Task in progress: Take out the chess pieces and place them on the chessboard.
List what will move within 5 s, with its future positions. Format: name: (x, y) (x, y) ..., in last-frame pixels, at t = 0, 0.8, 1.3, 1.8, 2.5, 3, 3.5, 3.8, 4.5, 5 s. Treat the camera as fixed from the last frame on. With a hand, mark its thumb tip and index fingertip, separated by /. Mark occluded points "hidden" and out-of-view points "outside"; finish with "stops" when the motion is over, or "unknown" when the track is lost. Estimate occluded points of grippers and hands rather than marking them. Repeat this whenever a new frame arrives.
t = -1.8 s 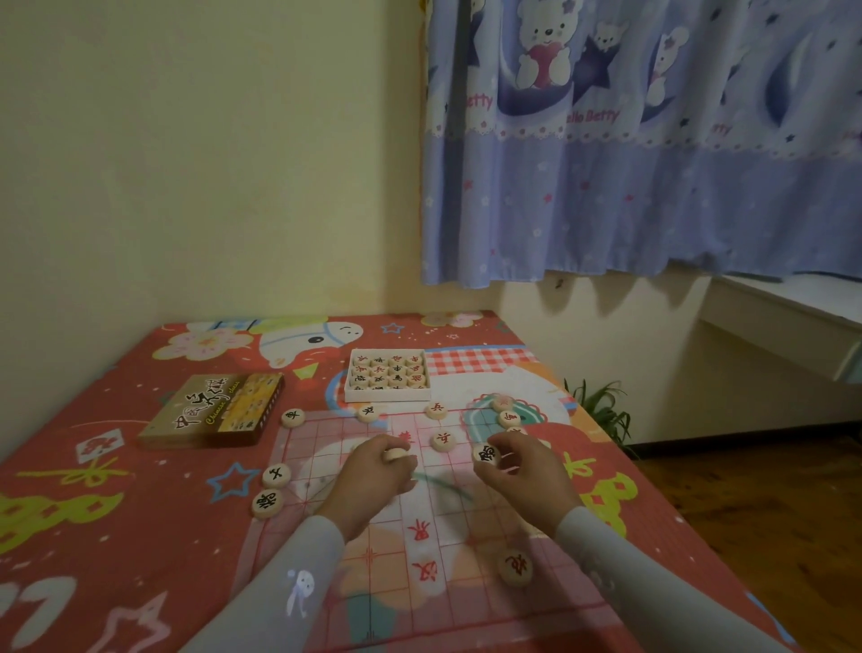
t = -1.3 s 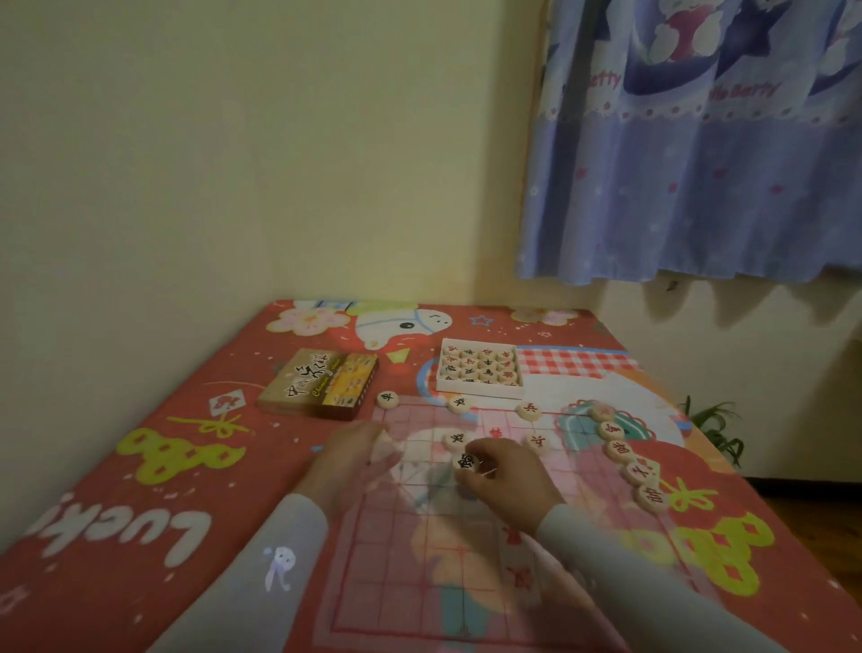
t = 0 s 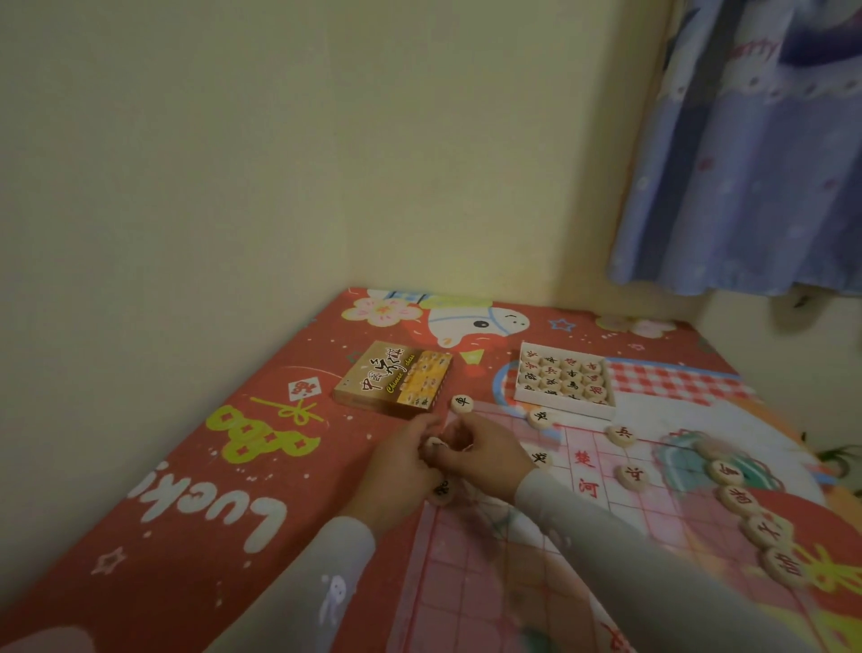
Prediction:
black cannon chess piece: hidden (401, 449) (414, 444) (485, 431) (510, 430) stops
black horse chess piece: (434, 446) (458, 416) stops
left hand: (437, 472)/(443, 416) (416, 457)/(410, 435) (434, 452)/(425, 446) (503, 433)/(495, 416) (522, 376)/(521, 384) (532, 381)/(531, 377) (538, 391)/(533, 383) (540, 372)/(532, 371) (531, 368)/(538, 369) (556, 375)/(551, 370)
right hand: (425, 450)/(444, 444) (456, 414)/(463, 408) (491, 399)/(487, 407) (579, 412)/(578, 415) (604, 388)/(599, 387) (594, 385)/(592, 385) (566, 379)/(570, 370) (572, 373)/(574, 364) (576, 381)/(563, 373) (588, 376)/(580, 372)

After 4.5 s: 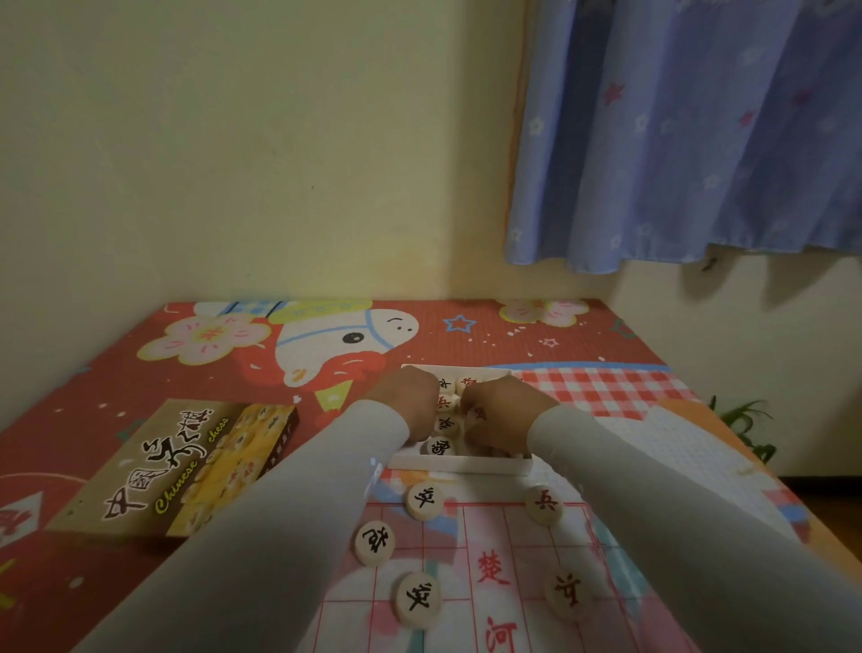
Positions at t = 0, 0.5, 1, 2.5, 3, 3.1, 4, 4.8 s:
red elephant chess piece: hidden hidden hidden hidden hidden hidden (583, 572) outside
black horse chess piece: hidden hidden hidden hidden hidden hidden (387, 632) outside
handful of wooden chess pieces: (447, 431) (446, 428) (467, 424) (405, 430) (393, 649) outside outside outside
left hand: (411, 411)/(423, 407) (445, 423)/(437, 413) (450, 431)/(445, 421) (399, 405)/(383, 429) (402, 550)/(445, 530) (394, 564)/(434, 534) (408, 542)/(444, 577) (592, 632)/outside
right hand: (475, 425)/(457, 410) (490, 416)/(479, 408) (494, 448)/(495, 442) (466, 437)/(455, 410) outside/(396, 632) outside/(371, 597) (555, 584)/(550, 496) outside

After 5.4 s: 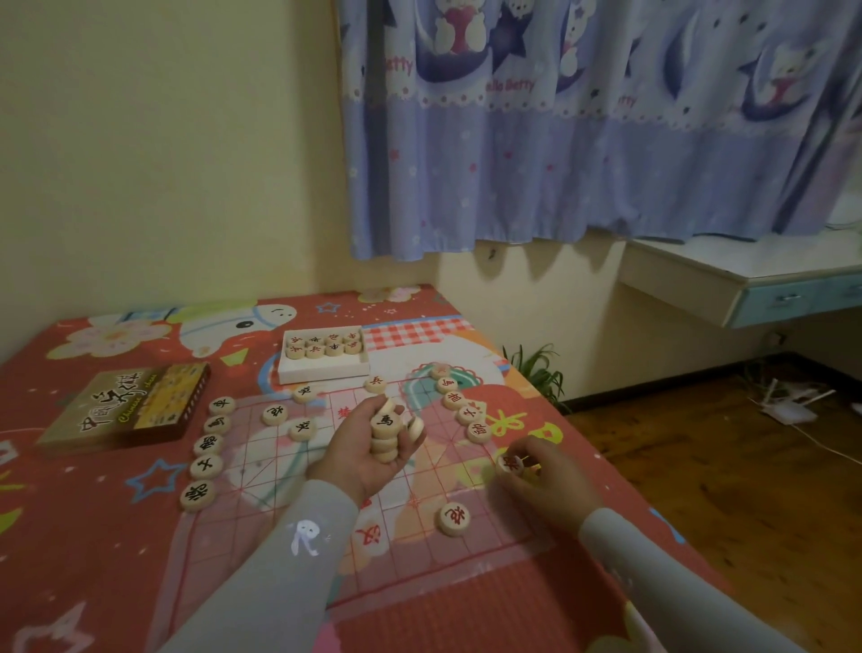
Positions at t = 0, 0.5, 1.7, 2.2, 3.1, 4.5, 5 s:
black horse chess piece: (385, 423) (393, 426) (341, 452) (203, 563) (165, 605) stops
black advisor chess piece: hidden hidden (240, 456) (101, 519) (205, 503) (190, 526) hidden
black soldier chess piece: hidden hidden hidden hidden hidden (77, 506) (194, 473)
red advisor chess piece: hidden hidden hidden hidden hidden (91, 551) (173, 534)
handful of wooden chess pieces: (389, 438) (397, 441) (246, 456) (105, 518) (207, 489) (98, 525) (181, 513)
left hand: (392, 395)/(407, 410) (402, 401)/(414, 415) (247, 411)/(260, 424) (101, 464)/(88, 496) (209, 452)/(223, 467) (92, 480)/(84, 510) (204, 458)/(221, 466)
right hand: (503, 472)/(504, 459) (496, 472)/(497, 465) (330, 460)/(333, 452) (192, 572)/(197, 556) (189, 518)/(206, 502) (172, 533)/(191, 531) (185, 481)/(196, 459)

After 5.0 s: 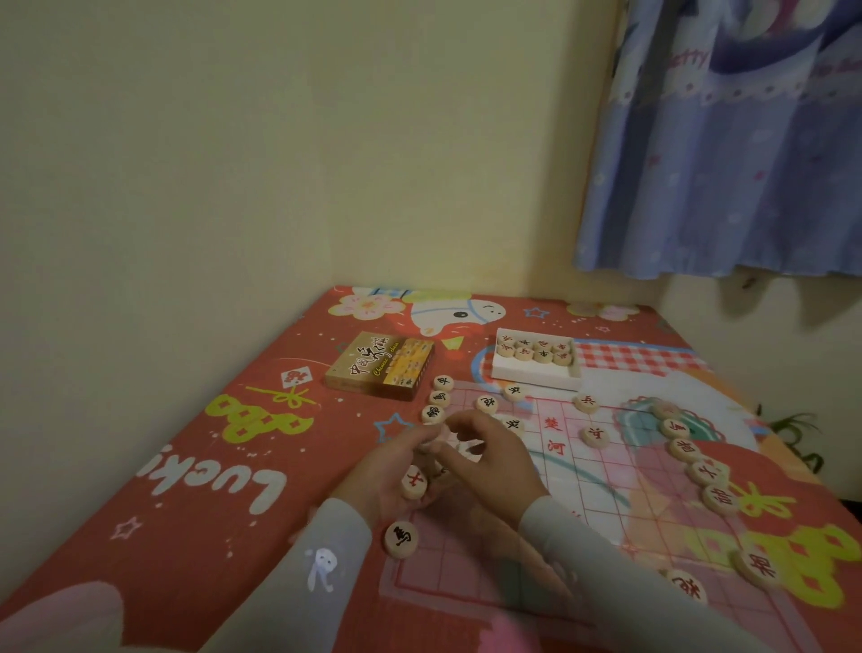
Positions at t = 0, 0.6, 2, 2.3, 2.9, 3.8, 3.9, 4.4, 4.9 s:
black soldier chess piece: (438, 438) (481, 441) (519, 469) stops
red advisor chess piece: (414, 482) (424, 472) (463, 472) (507, 473) (716, 477) (719, 507) (723, 512) (743, 533) (743, 533)
black soldier chess piece: hidden hidden hidden hidden (600, 471) (610, 482) (614, 486) (625, 481) (582, 476)
black cannon chess piece: hidden hidden hidden hidden hidden hidden hidden (561, 467) (488, 432)
handful of wooden chess pieces: (422, 467) (437, 455) (471, 452) (512, 456) (581, 463) (595, 476) (599, 478) hidden hidden
left hand: (446, 427)/(453, 438) (438, 415)/(455, 434) (473, 429)/(487, 437) (511, 431)/(538, 441) (572, 434)/(593, 449) (603, 460)/(610, 463) (611, 465)/(614, 466) (577, 453)/(580, 452) (496, 415)/(498, 419)
right hand: (434, 442)/(441, 426) (477, 450)/(483, 427) (494, 464)/(498, 463) (515, 478)/(519, 480) (715, 489)/(729, 491) (690, 489)/(693, 491) (639, 490)/(647, 482) (610, 487)/(623, 473) (572, 481)/(576, 467)

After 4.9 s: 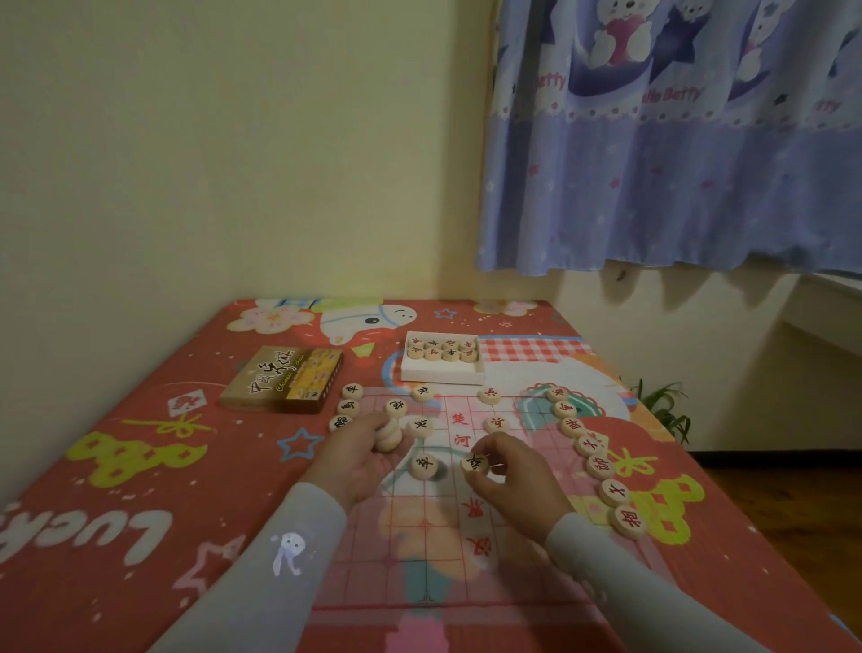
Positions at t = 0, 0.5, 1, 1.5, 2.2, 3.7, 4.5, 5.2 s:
black soldier chess piece: (475, 464) (417, 502) (422, 518) stops
black cannon chess piece: (388, 435) (359, 446) (404, 469) (432, 483) (410, 502) (384, 548) stops
black elephant chess piece: hidden (360, 451) (394, 456) (360, 461) (272, 479) (316, 524) hidden hidden
left hand: (395, 417)/(397, 420) (365, 427)/(367, 430) (408, 463)/(415, 455) (362, 454)/(372, 448) (272, 475)/(280, 471) (330, 515)/(314, 496) (410, 358)/(409, 359) (417, 344)/(420, 342)
right hand: (468, 470)/(471, 457) (412, 508)/(419, 503) (403, 490)/(414, 465) (411, 495)/(416, 460) (394, 518)/(392, 497) (404, 509)/(404, 501) (470, 358)/(470, 354) (444, 348)/(450, 350)

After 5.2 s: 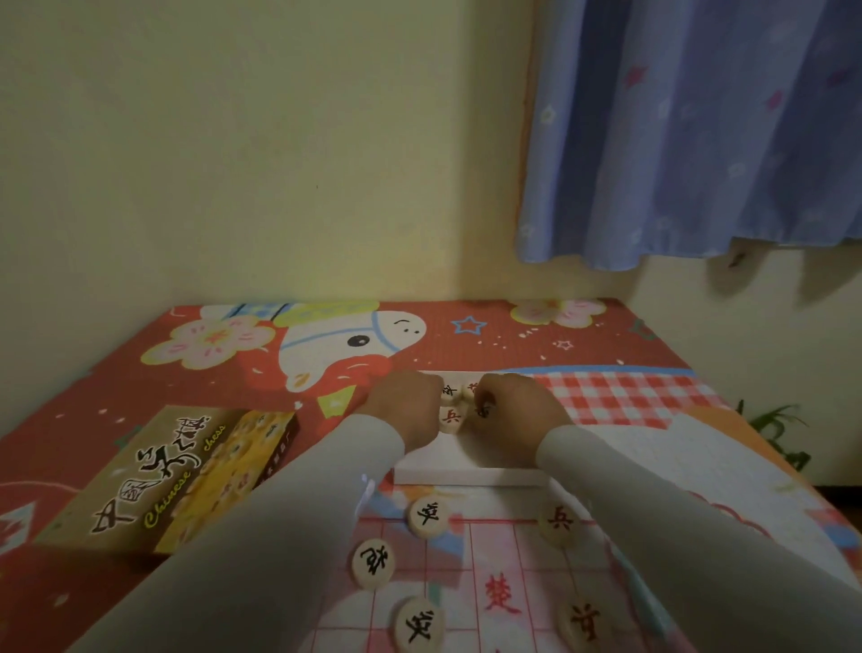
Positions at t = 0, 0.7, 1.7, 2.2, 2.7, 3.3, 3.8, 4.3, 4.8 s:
stack of wooden chess pieces: (458, 405) (463, 390) (466, 382) (471, 382) (467, 425) outside outside outside outside
left hand: (425, 402)/(430, 394) (427, 378)/(432, 367) (452, 378)/(449, 363) (457, 391)/(455, 372) (450, 394)/(436, 408) outside outside outside outside
right hand: (471, 410)/(482, 413) (494, 385)/(502, 376) (470, 387)/(483, 375) (480, 399)/(485, 372) (489, 450)/(491, 404) outside outside outside outside

